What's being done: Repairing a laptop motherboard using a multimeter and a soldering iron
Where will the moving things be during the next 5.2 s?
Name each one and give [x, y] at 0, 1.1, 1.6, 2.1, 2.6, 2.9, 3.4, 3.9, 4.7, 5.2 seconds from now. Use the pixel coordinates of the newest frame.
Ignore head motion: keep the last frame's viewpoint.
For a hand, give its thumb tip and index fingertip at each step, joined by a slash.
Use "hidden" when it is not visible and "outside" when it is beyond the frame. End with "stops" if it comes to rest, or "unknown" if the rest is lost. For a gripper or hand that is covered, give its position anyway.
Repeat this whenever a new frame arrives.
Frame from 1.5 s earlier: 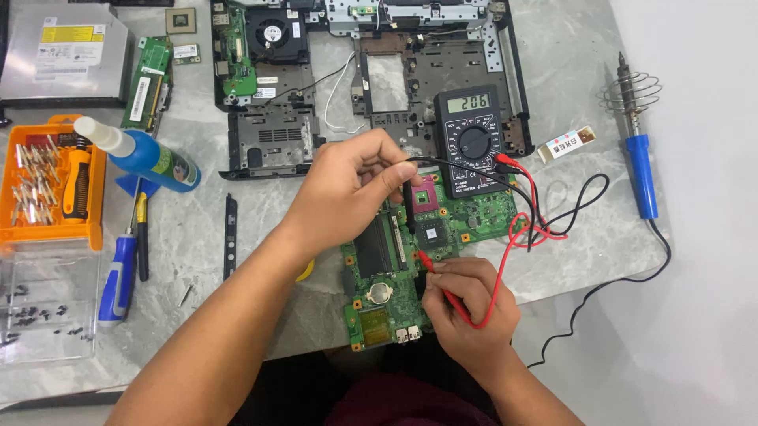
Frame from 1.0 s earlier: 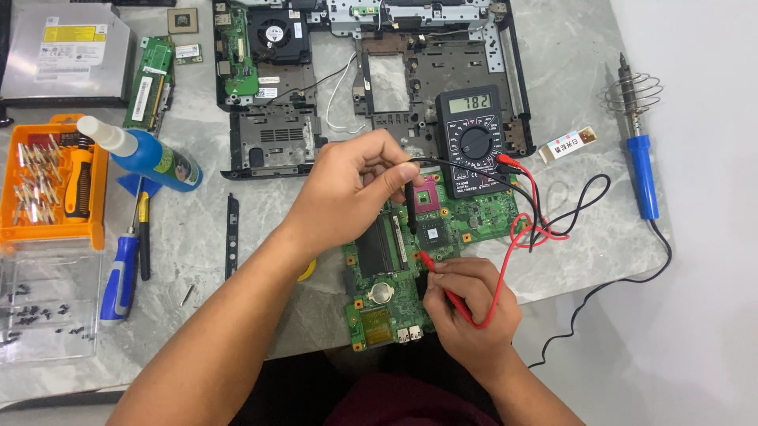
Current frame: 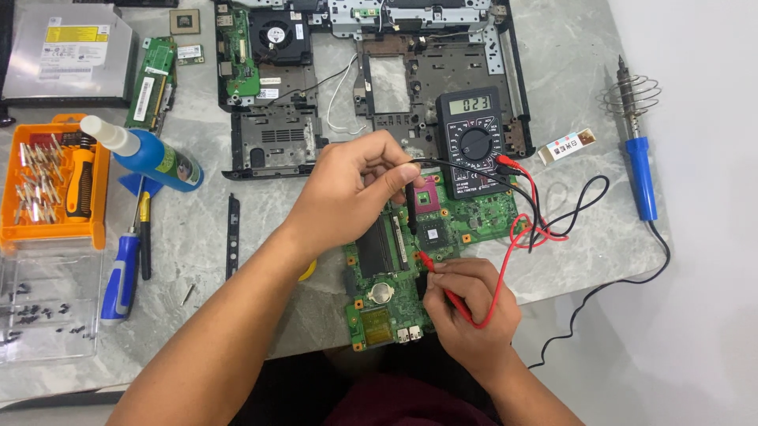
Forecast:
black multimeter probe: [410, 204] [411, 205] [413, 206] [437, 224] [418, 297] [401, 295] [412, 276] [414, 270] [416, 272] [421, 274]
red multimeter probe: [442, 284] [443, 284] [445, 285] [511, 250] [538, 258] [528, 261] [497, 241] [492, 247] [494, 249] [493, 254]
left hand: [415, 170]/[410, 180] [415, 169]/[410, 179] [417, 174]/[411, 182] [440, 201]/[424, 203] [383, 297]/[377, 292] [363, 293]/[358, 293] [382, 276]/[373, 279] [385, 276]/[375, 281] [386, 282]/[376, 287] [392, 284]/[378, 296]
right hand: [433, 274]/[438, 280] [434, 274]/[438, 279] [435, 275]/[442, 282] [517, 258]/[530, 230] [535, 253]/[551, 246] [518, 248]/[530, 247] [478, 244]/[496, 231] [473, 248]/[492, 237] [474, 250]/[494, 241] [463, 258]/[482, 251]

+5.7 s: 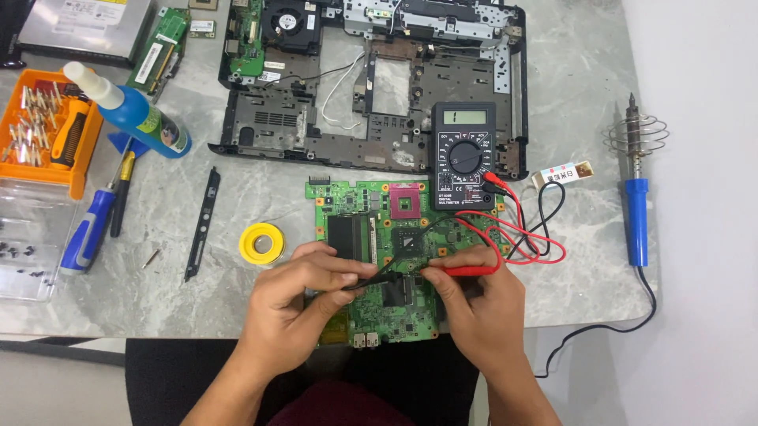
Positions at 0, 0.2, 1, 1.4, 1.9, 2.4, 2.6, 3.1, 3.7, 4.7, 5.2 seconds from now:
left hand: [353, 291]/[342, 293] [353, 293]/[356, 292] [342, 279]/[344, 276] [338, 280]/[328, 279] [341, 279]/[341, 277] [346, 279]/[352, 282] [346, 279]/[352, 281] [352, 283]/[358, 286] [349, 283]/[355, 286] [357, 304]/[370, 310] [361, 303]/[370, 305]
right hand: [429, 271]/[442, 266] [429, 268]/[443, 266] [432, 269]/[445, 266] [433, 269]/[447, 268] [437, 267]/[454, 265] [438, 268]/[456, 265] [442, 267]/[458, 266] [439, 267]/[456, 265] [437, 267]/[456, 264] [435, 269]/[445, 272] [436, 270]/[445, 271]

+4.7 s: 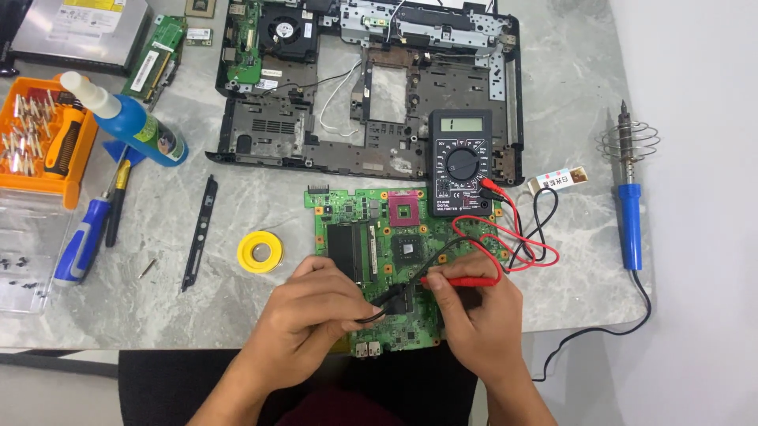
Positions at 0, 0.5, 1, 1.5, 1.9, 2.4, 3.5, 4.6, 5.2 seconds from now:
black digital multimeter: [461, 162] [461, 162] [461, 162] [461, 162] [461, 162] [461, 162] [517, 185] outside outside
black multimeter probe: [386, 295] [385, 296] [391, 274] [450, 271] [496, 282] [568, 297] [636, 249] outside outside
red multimeter probe: [461, 282] [462, 281] [501, 314] [500, 300] [513, 308] [565, 314] [604, 244] hidden outside
left hand: [359, 313]/[372, 318] [363, 312]/[372, 314] [357, 325]/[378, 309] [438, 339]/[449, 327] [453, 367]/[483, 348] [467, 268]/[494, 232] [548, 237]/[547, 107] [366, 137]/[366, 105] [367, 140]/[369, 109]
right hand: [435, 276]/[445, 279] [436, 277]/[445, 278] [484, 323]/[459, 312] [455, 303]/[449, 282] [483, 320]/[495, 296] [557, 316]/[543, 301] [524, 234]/[568, 193] outside outside

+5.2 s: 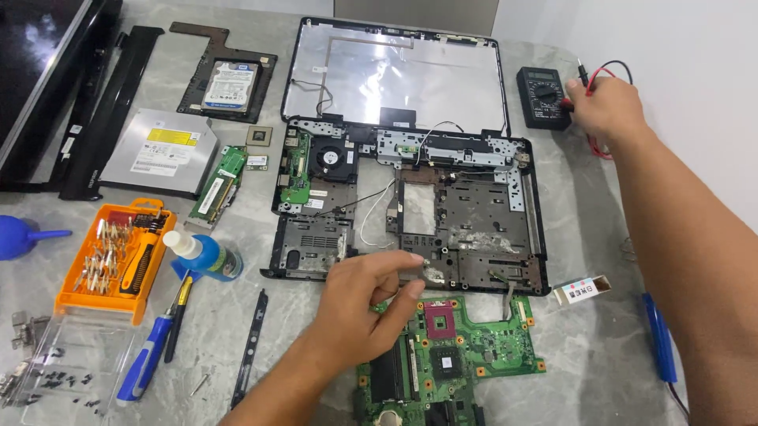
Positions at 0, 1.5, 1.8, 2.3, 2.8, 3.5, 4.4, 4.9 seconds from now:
black multimeter probe: [584, 77] [555, 153] stops
red multimeter probe: [591, 86] hidden [572, 151] stops
green laptop motherboard: [431, 373] [431, 373] [431, 373] [431, 373] [431, 373] [431, 373] [397, 369] [396, 379]
left hand: [417, 284]/[419, 260] [396, 281]/[397, 239] [344, 322]/[316, 272] outside/[285, 376] [289, 418]/[270, 372] [280, 410]/[263, 371] outside/[312, 411] outside/[315, 409]
right hand: [570, 81]/[586, 104] [559, 133]/[575, 121] [558, 287]/[564, 256] outside outside outside [479, 335]/[489, 316] [494, 339]/[505, 316]

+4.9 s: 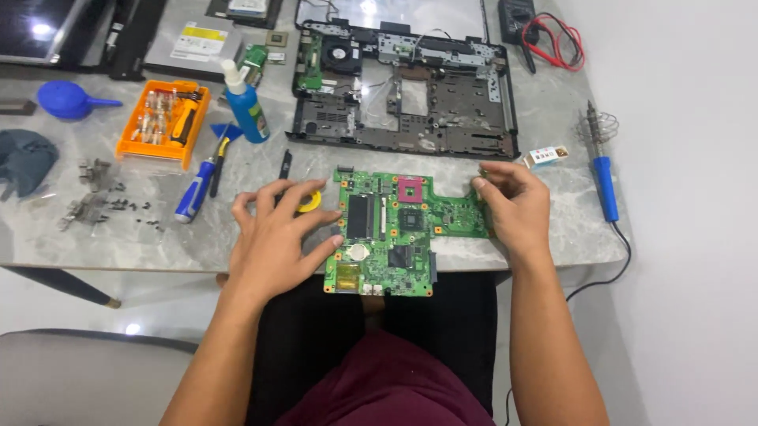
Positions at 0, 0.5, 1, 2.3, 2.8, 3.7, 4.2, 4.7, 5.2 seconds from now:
green laptop motherboard: [397, 232] [396, 231] [396, 231] [398, 229] [398, 229] [397, 211] stops
blue-handled screwdriver: [198, 185] [198, 185] [198, 185] [198, 185] [198, 185] [176, 188] [272, 190] [402, 227] [503, 106]
left hand: [334, 242]/[335, 222] [337, 240]/[335, 221] [336, 240]/[335, 221] [336, 235]/[309, 167] [253, 208]/[232, 176] [168, 202]/[149, 175] [261, 199]/[277, 206] [398, 246]/[376, 230] [327, 207]/[298, 163]
right hand: [475, 181]/[483, 162] [473, 181]/[480, 175] [459, 191]/[472, 197] [457, 182]/[460, 174] [472, 181]/[472, 169] [452, 193]/[460, 174] [442, 180]/[448, 168] [394, 225]/[387, 218] [479, 95]/[477, 69]

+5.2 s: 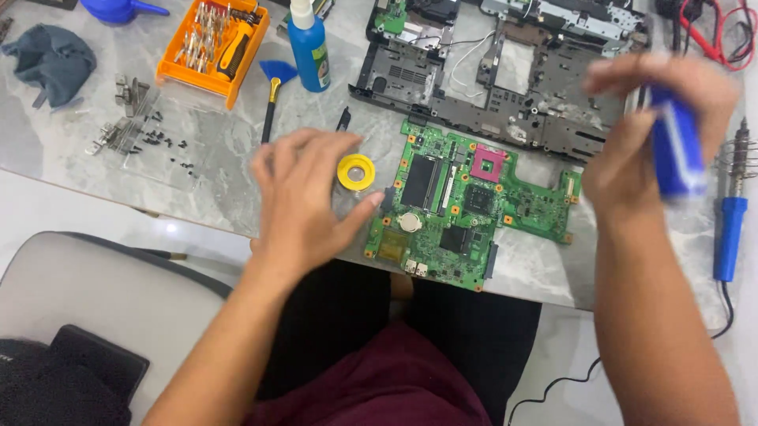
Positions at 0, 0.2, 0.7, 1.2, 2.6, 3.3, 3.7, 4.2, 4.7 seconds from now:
blue-handled screwdriver: [673, 130] [643, 86] [571, 136] [512, 195] [370, 182] [372, 171] stops
grey-blue cleaning cloth: [53, 63] [53, 63] [53, 63] [53, 63] [64, 64] [22, 39] [546, 176] [484, 198] [487, 192]
left hand: [380, 198]/[356, 137] [364, 198]/[356, 143] [366, 184]/[347, 147] [368, 181]/[347, 147] [18, 86]/[4, 53] outside [464, 218]/[453, 167] [469, 285]/[476, 223] [468, 291]/[478, 225]
right hand: [650, 110]/[656, 67] [615, 73]/[616, 29] [528, 134]/[534, 132] [478, 213]/[497, 185] [385, 182]/[375, 160] [385, 161]/[364, 135] [539, 179]/[550, 161] [490, 194]/[493, 179] [496, 193]/[500, 178]

